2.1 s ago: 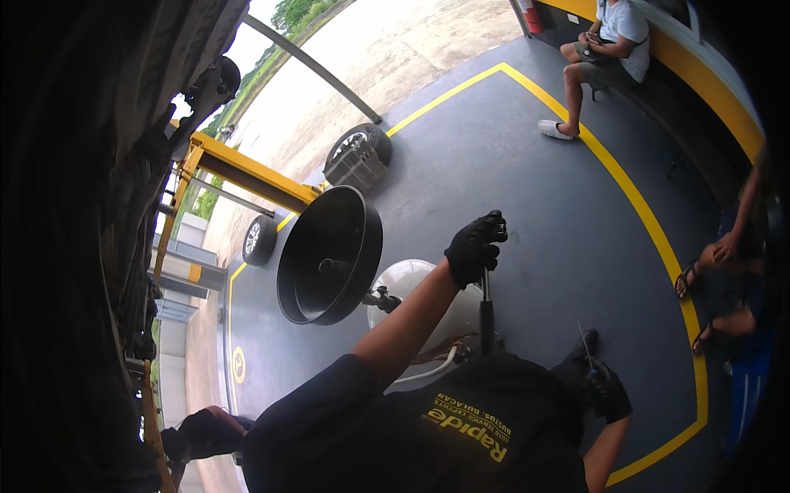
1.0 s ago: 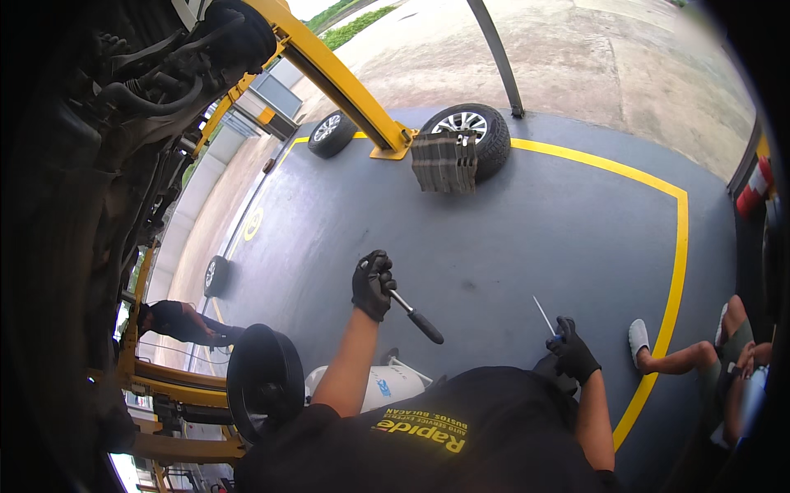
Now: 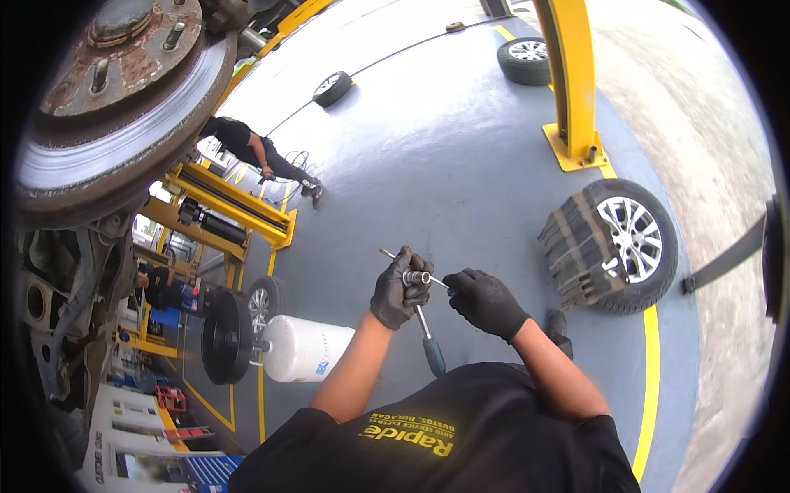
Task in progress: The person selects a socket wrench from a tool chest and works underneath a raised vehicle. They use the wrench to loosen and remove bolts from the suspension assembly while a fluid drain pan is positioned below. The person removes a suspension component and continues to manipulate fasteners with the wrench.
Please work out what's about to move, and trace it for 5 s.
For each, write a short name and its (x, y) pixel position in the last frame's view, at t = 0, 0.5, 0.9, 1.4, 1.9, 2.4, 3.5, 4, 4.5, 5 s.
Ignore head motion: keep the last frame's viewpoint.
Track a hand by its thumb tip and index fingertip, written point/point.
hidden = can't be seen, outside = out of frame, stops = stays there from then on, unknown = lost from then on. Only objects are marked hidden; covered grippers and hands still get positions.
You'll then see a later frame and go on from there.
ratchet socket wrench with teal-black handle: (425, 325) (378, 212) (326, 176) (232, 91) (241, 96) (244, 97) (232, 119) (231, 99) (245, 109) (234, 101)
screwdriver with blue-black handle: (449, 288) (364, 180) (282, 185) (235, 121) (244, 131) (251, 122) (245, 128) (250, 112) (247, 122) (248, 122)
left hand: (408, 250)/(422, 263) (310, 195)/(328, 197) (248, 196)/(267, 187) (163, 124)/(168, 115) (146, 122)/(165, 104) (157, 104)/(168, 97) (162, 103)/(174, 102) (170, 99)/(178, 95) (158, 104)/(174, 103) (152, 99)/(171, 97)
right hand: (460, 299)/(449, 277) (411, 220)/(399, 206) (343, 172)/(345, 184) (257, 85)/(233, 89) (258, 90)/(227, 93) (258, 100)/(229, 106) (257, 124)/(244, 133) (251, 101)/(242, 107) (250, 78)/(230, 70) (248, 105)/(232, 112)

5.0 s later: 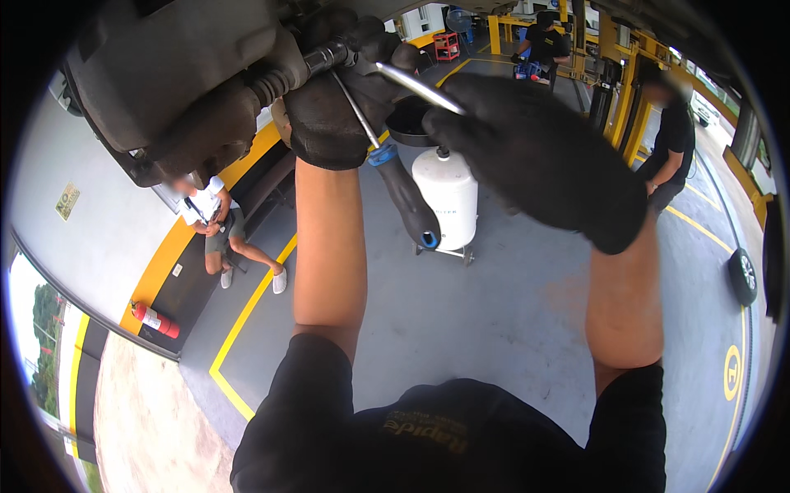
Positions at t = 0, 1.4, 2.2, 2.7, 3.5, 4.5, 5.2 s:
ratchet socket wrench with teal-black handle: (449, 105) (376, 218) (300, 314) (277, 306) (268, 325) (228, 312) (465, 228)
screwdriver with blue-black handle: (381, 153) (387, 239) (331, 321) (314, 305) (306, 319) (281, 297) (503, 255)
small caliper bolt: hidden (320, 78) (329, 49) (327, 51) (323, 54) (410, 80) hidden
left hand: (299, 17)/(327, 30) (354, 139)/(358, 130) (261, 268)/(275, 225) (216, 231)/(233, 202) (240, 256)/(196, 206) (176, 259)/(130, 215) (452, 170)/(506, 120)
right hand: (446, 136)/(442, 109) (374, 164)/(369, 144) (341, 52)/(308, 42) (359, 50)/(314, 38) (343, 62)/(309, 61) (430, 70)/(418, 61) unknown

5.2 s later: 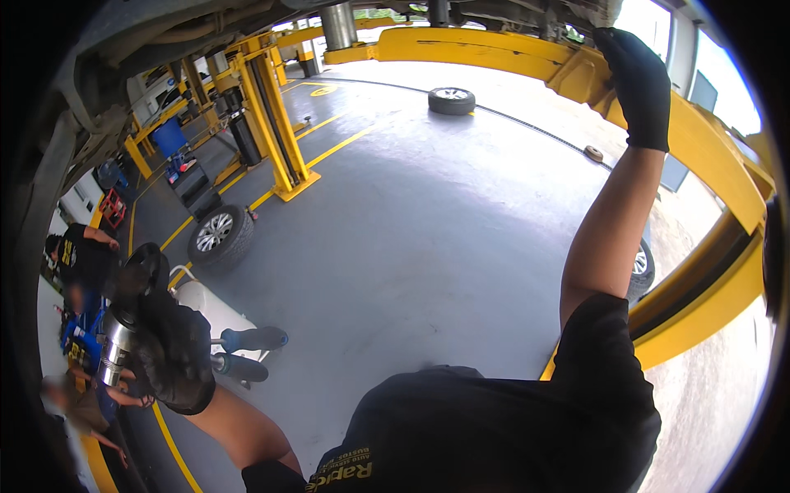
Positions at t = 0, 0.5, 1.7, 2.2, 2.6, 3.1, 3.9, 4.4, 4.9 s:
ratchet socket wrench with teal-black handle: (191, 357) (225, 308) (340, 449) hidden hidden hidden hidden hidden hidden
screwdriver with blue-black handle: (230, 340) (270, 316) (216, 330) (152, 403) (150, 425) (136, 434) (127, 439) (117, 445) (108, 442)
left hand: (140, 336)/(138, 255) (195, 274)/(209, 201) (268, 442)/(264, 422) unknown
right hand: (602, 38)/(594, 22) (650, 66)/(650, 72) (248, 328)/(229, 308) (169, 409)/(167, 411) (162, 444)/(156, 439) (149, 454)/(144, 452) (135, 471)/(129, 463) (124, 478)/(121, 466) (111, 476)/(108, 460)

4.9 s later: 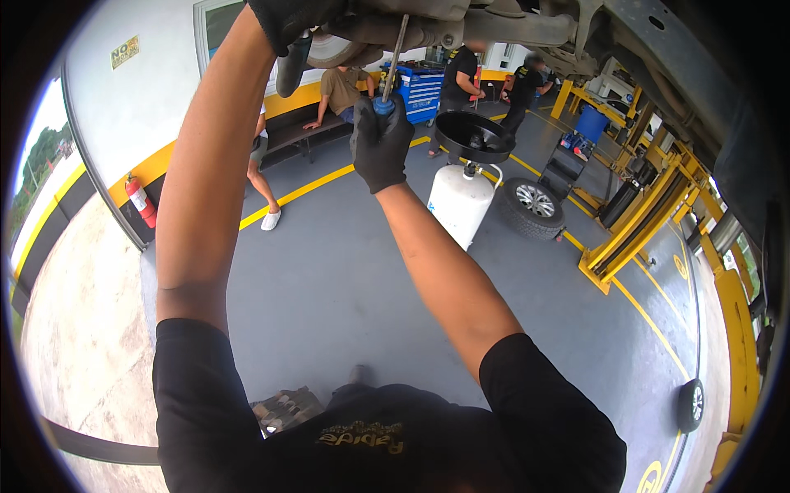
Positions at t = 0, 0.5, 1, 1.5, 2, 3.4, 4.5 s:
ratchet socket wrench with teal-black handle: (294, 59) (276, 64) (307, 12) outside hidden outside (291, 25)
screwdriver with blue-black handle: (384, 106) (386, 67) (396, 68) (417, 76) (515, 54) (622, 22) (581, 31)
metal brake caliper: (426, 9) outside outside outside outside outside outside
right hand: (355, 102)/(365, 102) (361, 65)/(356, 80) (367, 69)/(366, 96) (388, 76)/(384, 96) (509, 78)/(477, 79) (596, 4)/outside (552, 13)/(540, 10)

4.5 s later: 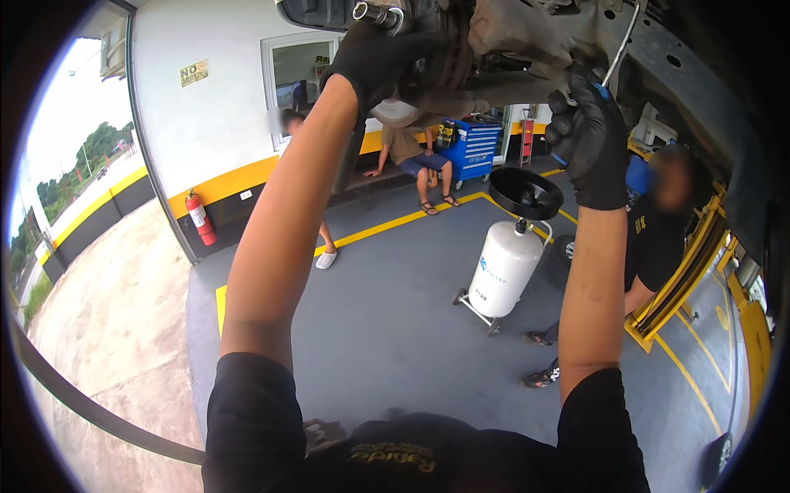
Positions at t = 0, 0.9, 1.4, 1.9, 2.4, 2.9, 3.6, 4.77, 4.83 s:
ratchet socket wrench with teal-black handle: (368, 86) (378, 81) (379, 82) (369, 95) (422, 35) (408, 23) (362, 112) (367, 124) (377, 120)
screwdriver with blue-black handle: (604, 90) (628, 74) (630, 72) (629, 71) (626, 73) (626, 71) (627, 73) (627, 76) (623, 79)
metal brake caliper: (525, 35) (543, 26) (544, 33) (542, 32) stops
left hand: (445, 34)/(433, 18) (451, 42)/(434, 41) (456, 35)/(448, 35) (453, 42)/(442, 44) (459, 31)/(413, 10) (454, 28)/(428, 11) (455, 2)/(443, 7) (452, 36)/(445, 32) (453, 34)/(445, 33)
right hand: (578, 77)/(570, 74) (602, 62)/(587, 51) (602, 62)/(588, 52) (606, 63)/(590, 49) (601, 61)/(585, 51) (598, 62)/(585, 54) (600, 63)/(588, 51) (603, 57)/(589, 45) (599, 64)/(587, 55)

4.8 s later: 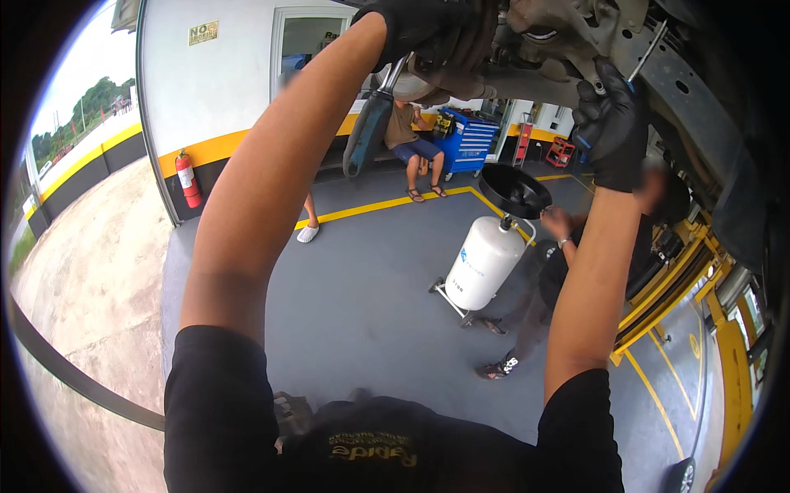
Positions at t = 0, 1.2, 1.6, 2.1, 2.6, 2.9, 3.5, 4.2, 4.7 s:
ratchet socket wrench with teal-black handle: (388, 84) (382, 103) (359, 238) (478, 266) (524, 366) (523, 382) (512, 383) (413, 184) (378, 120)
screwdriver with blue-black handle: (627, 85) (594, 81) (548, 90) (530, 279) hidden outside outside (433, 169) (416, 59)
metal brake caliper: (553, 27) (549, 55) (497, 55) (486, 40) (486, 40) (486, 40) (486, 40) (486, 40) (541, 79)
dark brake pad: hidden (376, 46) (395, 167) (517, 234) hidden hidden hidden hidden hidden
left hand: (475, 17)/(466, 16) outside (379, 162)/(383, 146) (507, 216)/(516, 201) (583, 362)/(602, 368) (576, 391)/(589, 401) (563, 385)/(566, 406) (434, 134)/(442, 128) (442, 34)/(469, 15)
right hand: (606, 68)/(596, 59) (570, 72)/(561, 66) (523, 81)/(517, 80) (514, 273)/(518, 259) unknown

